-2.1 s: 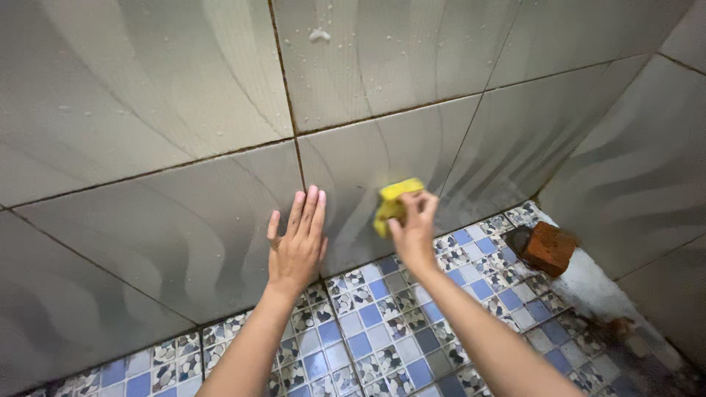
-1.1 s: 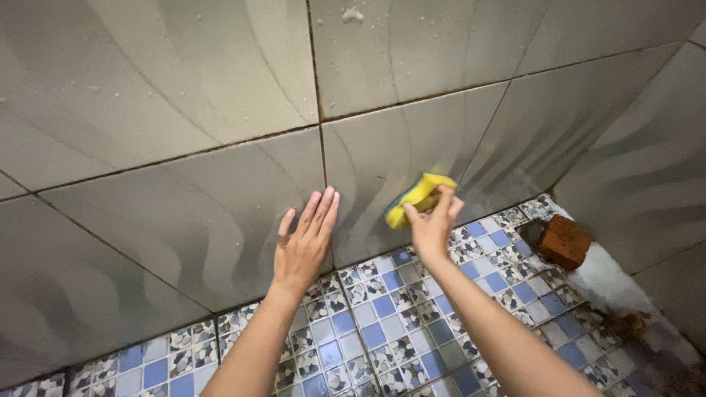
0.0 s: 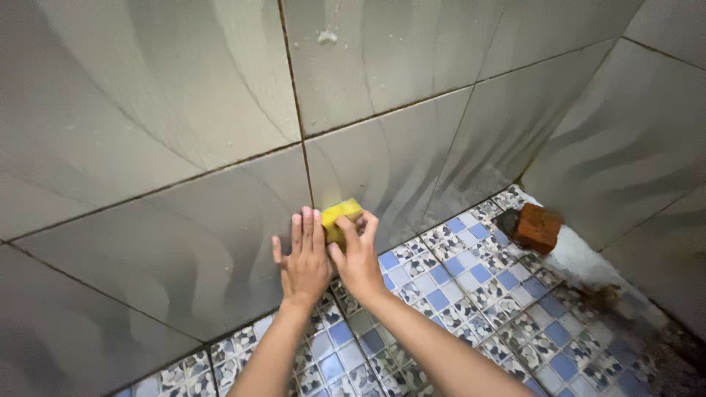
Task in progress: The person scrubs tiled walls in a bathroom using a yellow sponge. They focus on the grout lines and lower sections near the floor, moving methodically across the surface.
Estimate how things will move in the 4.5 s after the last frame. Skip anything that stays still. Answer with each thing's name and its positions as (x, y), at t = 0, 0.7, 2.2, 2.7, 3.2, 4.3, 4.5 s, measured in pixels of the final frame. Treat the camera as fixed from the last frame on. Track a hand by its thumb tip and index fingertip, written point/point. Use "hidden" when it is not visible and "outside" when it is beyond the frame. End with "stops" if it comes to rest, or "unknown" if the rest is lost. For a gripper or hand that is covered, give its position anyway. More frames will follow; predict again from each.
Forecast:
yellow sponge: (340, 219) (379, 223) (369, 224) (401, 210) (351, 237) (385, 241) (366, 251)
left hand: (325, 242)/(314, 213) (324, 255)/(320, 225) (317, 258)/(319, 231) (321, 260)/(322, 230) (321, 273)/(324, 234) (347, 267)/(336, 267) (323, 273)/(315, 277)
right hand: (334, 246)/(340, 218) (375, 237)/(383, 215) (361, 233)/(380, 211) (394, 219)/(426, 198) (344, 240)/(375, 223) (378, 243)/(396, 234) (361, 252)/(378, 242)

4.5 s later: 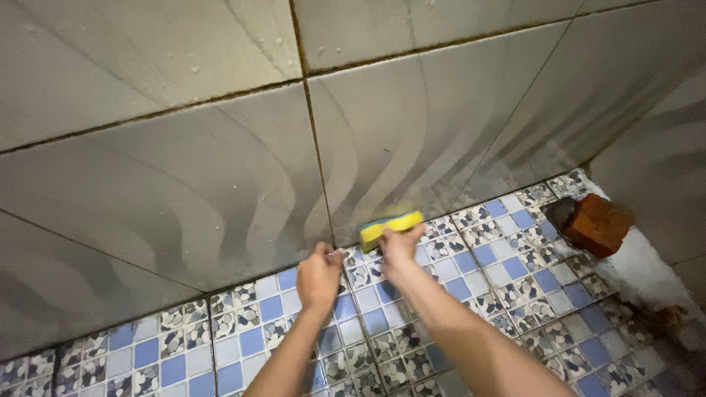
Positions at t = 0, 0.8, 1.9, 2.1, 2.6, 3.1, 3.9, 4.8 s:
yellow sponge: (390, 229) (393, 224) (384, 208) (391, 209) (429, 206) (434, 203) (426, 187) (396, 185)
left hand: (339, 251)/(330, 254) (329, 254)/(329, 245) (352, 242)/(350, 232) (364, 233)/(361, 228) (401, 226)/(397, 217) (408, 219)/(402, 216) (402, 205)/(392, 207) (368, 201)/(364, 208)
right hand: (384, 230)/(405, 221) (389, 230)/(409, 220) (380, 213)/(413, 195) (388, 212)/(424, 195) (427, 205)/(443, 194) (432, 204)/(447, 194) (424, 191)/(453, 176) (393, 190)/(421, 179)

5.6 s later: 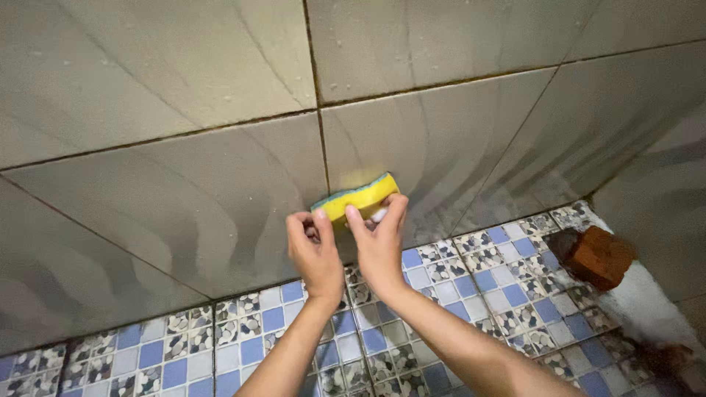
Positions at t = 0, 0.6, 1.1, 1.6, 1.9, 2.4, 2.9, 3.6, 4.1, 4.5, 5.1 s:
yellow sponge: (354, 198) (303, 194) (308, 177) (179, 191) (263, 165) (138, 178) (267, 160) (63, 184) (284, 163) (82, 193) (288, 157)
left hand: (320, 213)/(316, 222) (282, 236)/(268, 226) (298, 228)/(284, 190) (186, 243)/(150, 212) (213, 221)/(191, 184) (40, 227)/outside (49, 235)/outside (65, 238)/(1, 213) (58, 246)/outside (56, 247)/outside (50, 256)/outside
right hand: (351, 210)/(379, 200) (289, 220)/(312, 183) (307, 214)/(311, 174) (195, 242)/(161, 197) (274, 200)/(258, 147) (156, 228)/(110, 175) (270, 201)/(250, 144) (116, 249)/(46, 201) (278, 202)/(277, 144) (128, 251)/(55, 205) (281, 188)/(301, 132)

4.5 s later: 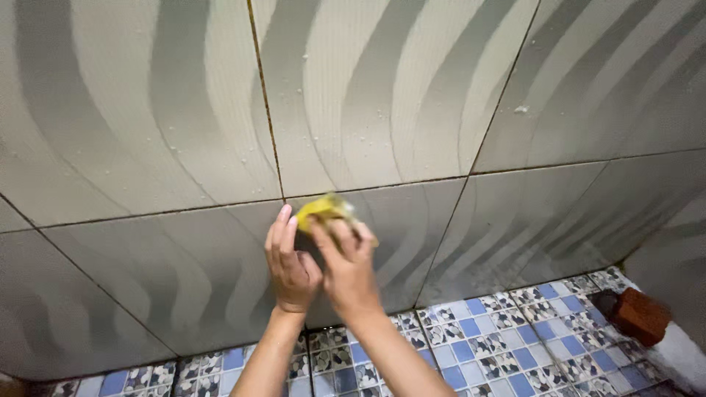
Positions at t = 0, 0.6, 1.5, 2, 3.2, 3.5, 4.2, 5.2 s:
yellow sponge: (323, 214) (441, 200) (318, 246) (319, 241) (313, 256) (309, 215) (353, 236) (317, 262)
left hand: (295, 248)/(291, 219) (290, 254)/(284, 219) (286, 275)/(280, 243) (290, 291)/(286, 259) (299, 301)/(292, 269) (297, 254)/(291, 220) (338, 278)/(339, 245) (297, 291)/(280, 257)
right hand: (332, 255)/(319, 219) (427, 221)/(458, 185) (324, 272)/(302, 252) (319, 274)/(296, 254) (328, 290)/(304, 269) (323, 252)/(301, 225) (367, 270)/(350, 249) (334, 283)/(318, 268)

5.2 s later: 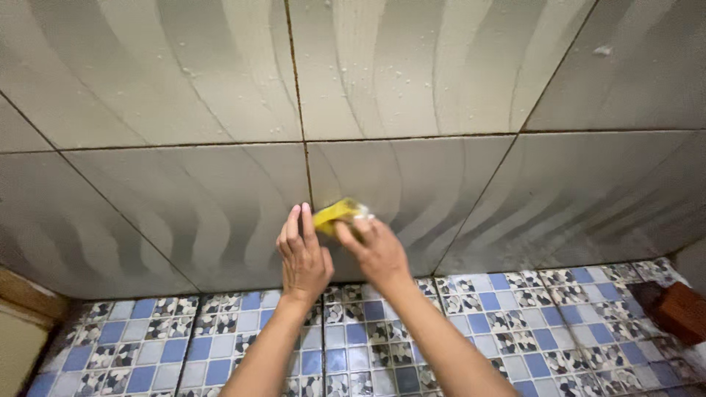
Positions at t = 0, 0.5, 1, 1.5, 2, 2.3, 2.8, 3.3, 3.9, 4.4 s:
yellow sponge: (340, 218) (438, 210) (341, 211) (461, 187) (366, 164) (477, 149) (365, 165) (426, 185) (346, 211) (413, 221)
left hand: (317, 244)/(302, 207) (342, 247)/(330, 208) (327, 245)/(309, 207) (345, 227)/(336, 184) (336, 211)/(319, 169) (339, 212)/(329, 169) (329, 214)/(314, 172) (333, 224)/(326, 179) (317, 239)/(307, 198) (331, 247)/(323, 207)
right hand: (355, 241)/(340, 224) (429, 231)/(433, 205) (350, 237)/(344, 212) (444, 209)/(471, 177) (375, 201)/(354, 168) (469, 185)/(476, 137) (359, 204)/(358, 159) (426, 206)/(420, 178) (341, 238)/(335, 212) (414, 240)/(412, 221)

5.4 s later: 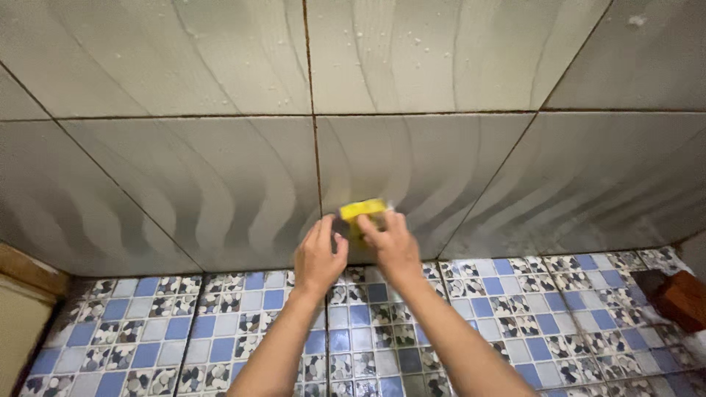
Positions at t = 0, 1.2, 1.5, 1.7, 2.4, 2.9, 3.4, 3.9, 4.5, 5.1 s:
yellow sponge: (363, 217) (380, 216) (444, 217) (434, 217) (399, 214) (411, 222) (351, 229) (433, 231) (354, 234) (425, 236)
left hand: (336, 235)/(331, 217) (336, 242)/(335, 227) (346, 242)/(347, 227) (331, 240)/(331, 226) (335, 243)/(338, 228) (338, 249)/(340, 233) (328, 248)/(326, 229) (335, 253)/(338, 240) (334, 253)/(332, 237) (339, 256)/(342, 245)
right hand: (369, 239)/(360, 219) (382, 235)/(377, 212) (435, 234)/(446, 210) (423, 235)/(432, 208) (398, 233)/(395, 211) (404, 233)/(416, 214) (362, 250)/(346, 231) (426, 233)/(439, 223) (364, 253)/(351, 235) (423, 233)/(434, 233)

